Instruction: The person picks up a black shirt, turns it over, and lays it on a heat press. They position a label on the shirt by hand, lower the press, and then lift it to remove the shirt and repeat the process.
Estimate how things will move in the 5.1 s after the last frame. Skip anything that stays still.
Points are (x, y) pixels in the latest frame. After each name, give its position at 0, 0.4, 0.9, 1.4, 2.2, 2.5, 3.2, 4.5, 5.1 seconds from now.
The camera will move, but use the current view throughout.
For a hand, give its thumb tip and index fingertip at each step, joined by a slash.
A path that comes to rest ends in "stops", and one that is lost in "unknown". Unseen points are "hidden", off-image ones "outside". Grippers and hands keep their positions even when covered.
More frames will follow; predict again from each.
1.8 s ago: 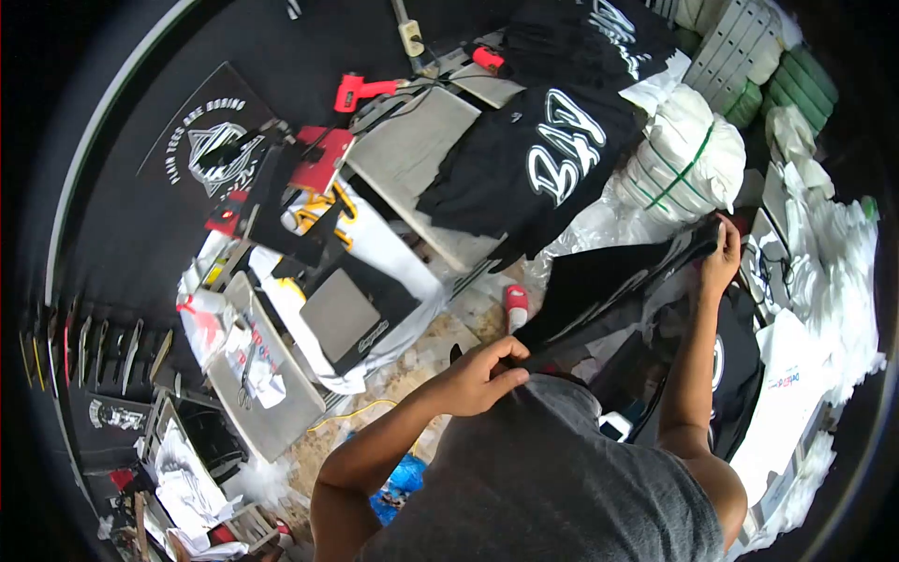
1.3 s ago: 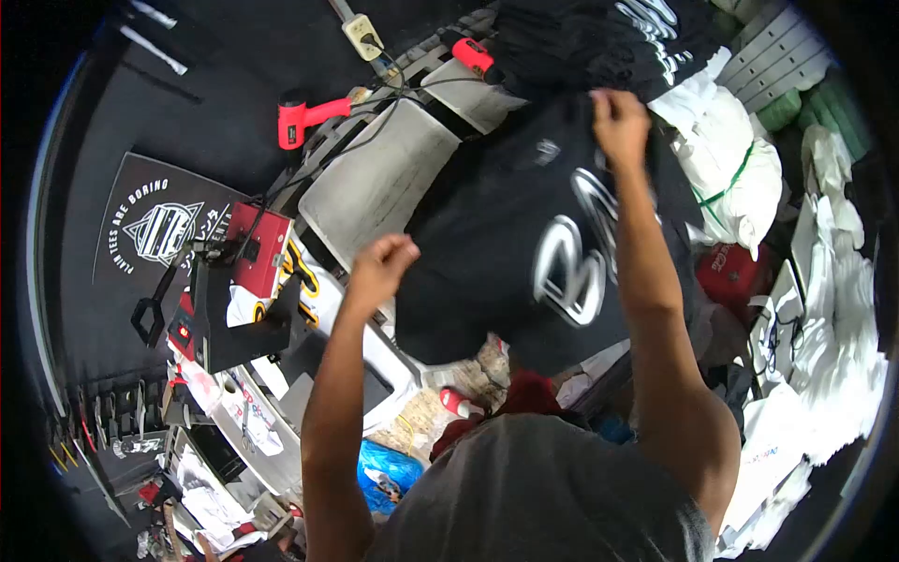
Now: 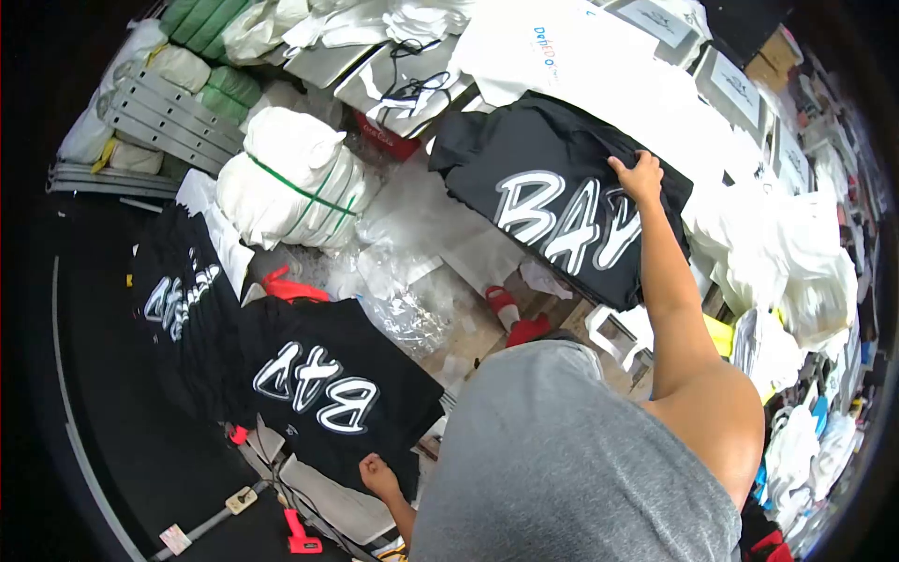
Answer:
black T-shirt with white BAD print: (562, 208) (556, 212) (487, 347) (424, 382) (505, 497) (556, 520) (561, 510) (581, 515) outside
left hand: (374, 454)/(376, 454) (403, 385)/(398, 377) (471, 435)/(464, 431) (415, 427)/(408, 423) (538, 511)/(532, 509) (587, 515)/(583, 513) (605, 540)/(602, 542) outside outside
right hand: (616, 159)/(635, 150) (542, 254)/(537, 248) (476, 421)/(473, 415) (429, 390)/(430, 371) (457, 473)/(454, 481) (495, 493)/(495, 498) (502, 511)/(499, 512) (552, 480)/(550, 487) (556, 528)/(549, 532)

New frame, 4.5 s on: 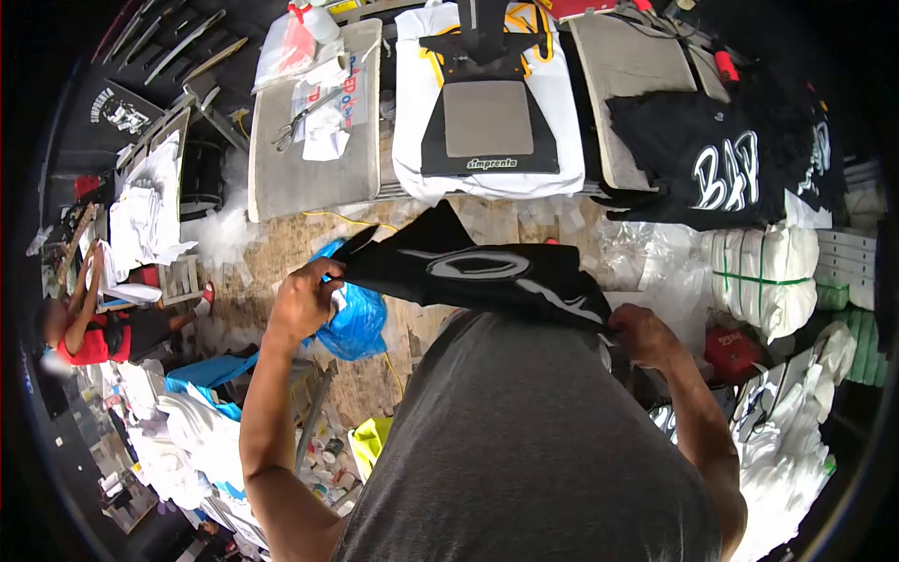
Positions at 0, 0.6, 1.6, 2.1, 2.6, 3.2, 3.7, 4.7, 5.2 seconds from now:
black T-shirt with white BAD print: (478, 274) (321, 274) (492, 264) (549, 290) (533, 268) (494, 226) (486, 115) (493, 143) (492, 111)
left hand: (335, 285)/(336, 274) (309, 294)/(287, 302) (359, 262)/(347, 266) (381, 278)/(386, 276) (370, 267)/(369, 255) (340, 232)/(341, 227) (363, 105)/(367, 94) (407, 145)/(411, 139) (411, 85)/(408, 84)
right hand: (622, 326)/(621, 320) (511, 246)/(509, 232) (591, 301)/(586, 282) (597, 359)/(597, 347) (649, 280)/(647, 272) (645, 225)/(645, 218) (601, 93)/(605, 84) (588, 143)/(588, 137) (567, 80)/(570, 80)

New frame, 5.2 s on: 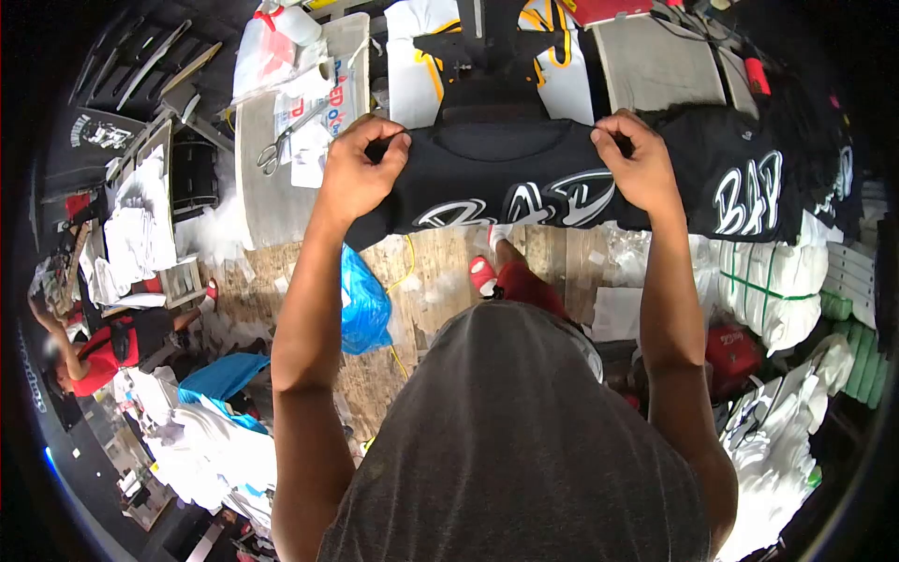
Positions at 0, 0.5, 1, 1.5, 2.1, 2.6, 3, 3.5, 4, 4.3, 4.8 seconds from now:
black T-shirt with white BAD print: (503, 176) (494, 158) (492, 169) (494, 176) (497, 178) (493, 165) (490, 162) (493, 181) stops
left hand: (402, 137)/(397, 135) (420, 99)/(418, 101) (433, 114)/(434, 115) (433, 182)/(444, 164) (468, 256)/(480, 230) (466, 193)/(445, 172) (458, 209)/(448, 198) (318, 234)/(323, 238) (304, 264)/(305, 269) (298, 230)/(299, 224) (469, 135)/(467, 111)
right hand: (597, 132)/(601, 130) (557, 90)/(561, 88) (551, 107)/(551, 102) (551, 189)/(542, 172) (532, 238)/(527, 210) (519, 147)/(511, 135) (484, 103)/(481, 92) (317, 138)/(317, 123) (317, 138)/(320, 123) (339, 115)/(338, 107) (499, 139)/(493, 114)

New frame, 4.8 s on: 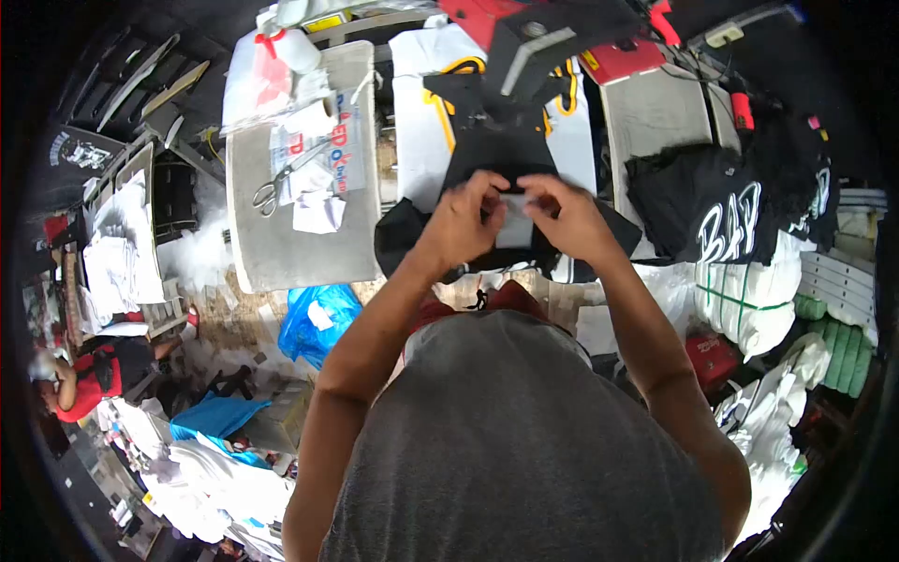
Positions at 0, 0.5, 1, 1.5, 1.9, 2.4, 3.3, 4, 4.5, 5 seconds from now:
small translucent printed label: (514, 222) (516, 192) stops
red and black heat press head with handle: (621, 56) (621, 56) (621, 56) (621, 56) (621, 56) (621, 56) (621, 56) (621, 56) (625, 56) (636, 77)
left hand: (499, 206)/(500, 183) (500, 194)/(502, 170) (500, 202)/(502, 179) (498, 199)/(501, 177) (488, 202)/(499, 181) (497, 199)/(500, 179) (497, 198)/(500, 181) (494, 198)/(499, 181) (423, 203)/(419, 182) (380, 290)/(385, 282)
right hand: (527, 210)/(522, 186) (531, 201)/(530, 175) (531, 204)/(533, 174) (532, 203)/(534, 176) (538, 197)/(533, 174) (532, 200)/(533, 174) (534, 198)/(532, 176) (533, 197)/(533, 174) outside outside

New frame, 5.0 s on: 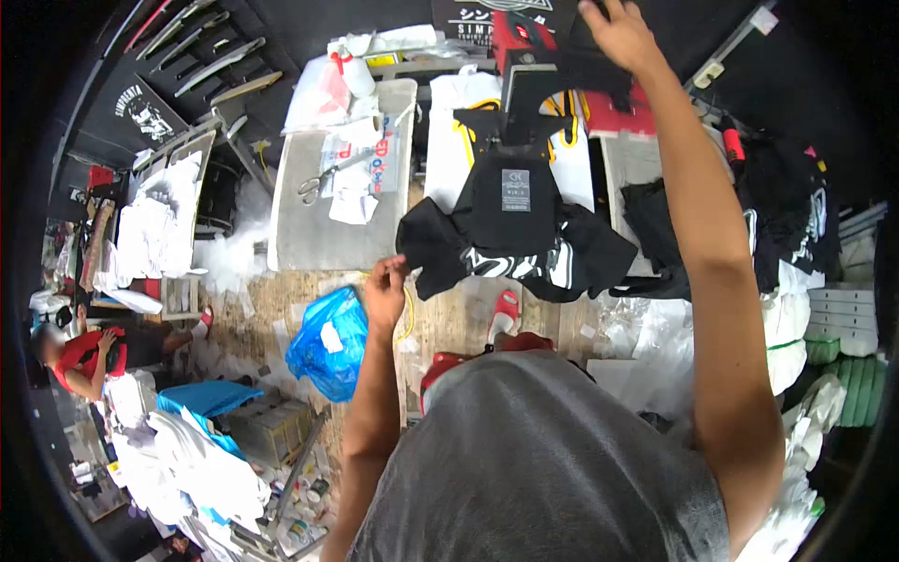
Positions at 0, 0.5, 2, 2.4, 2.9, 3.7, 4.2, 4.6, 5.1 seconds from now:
red and black heat press head with handle: (615, 101) (517, 208) (505, 196) hidden hidden (481, 177) (482, 184) (484, 189) (491, 194)
stack of black printed T-shirts: hidden hidden (641, 511) (641, 511) (641, 511) (641, 511) (641, 511) (629, 508) (619, 506)
left hand: (396, 260)/(402, 258) (348, 376)/(351, 373) unknown
right hand: (587, 3)/outside (527, 60)/(568, 43) (531, 278)/(483, 233) (513, 260)/(471, 219) (488, 245)/(462, 217) (481, 245)/(452, 207) (509, 281)/(496, 244) (481, 250)/(461, 206) (488, 254)/(464, 212)

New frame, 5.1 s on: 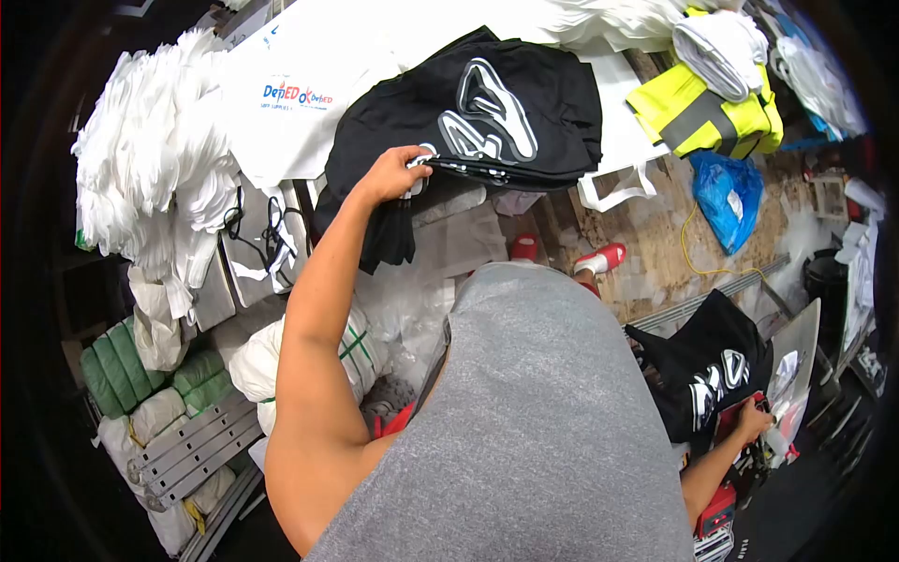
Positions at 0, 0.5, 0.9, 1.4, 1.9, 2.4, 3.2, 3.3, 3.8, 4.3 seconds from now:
left hand: (430, 162)/(430, 155) (540, 183)/(537, 147) (547, 180)/(547, 153) (559, 172)/(541, 162) (545, 148)/(540, 153) (545, 157)/(543, 153) (584, 144)/(583, 155) (679, 163)/(679, 183) unknown

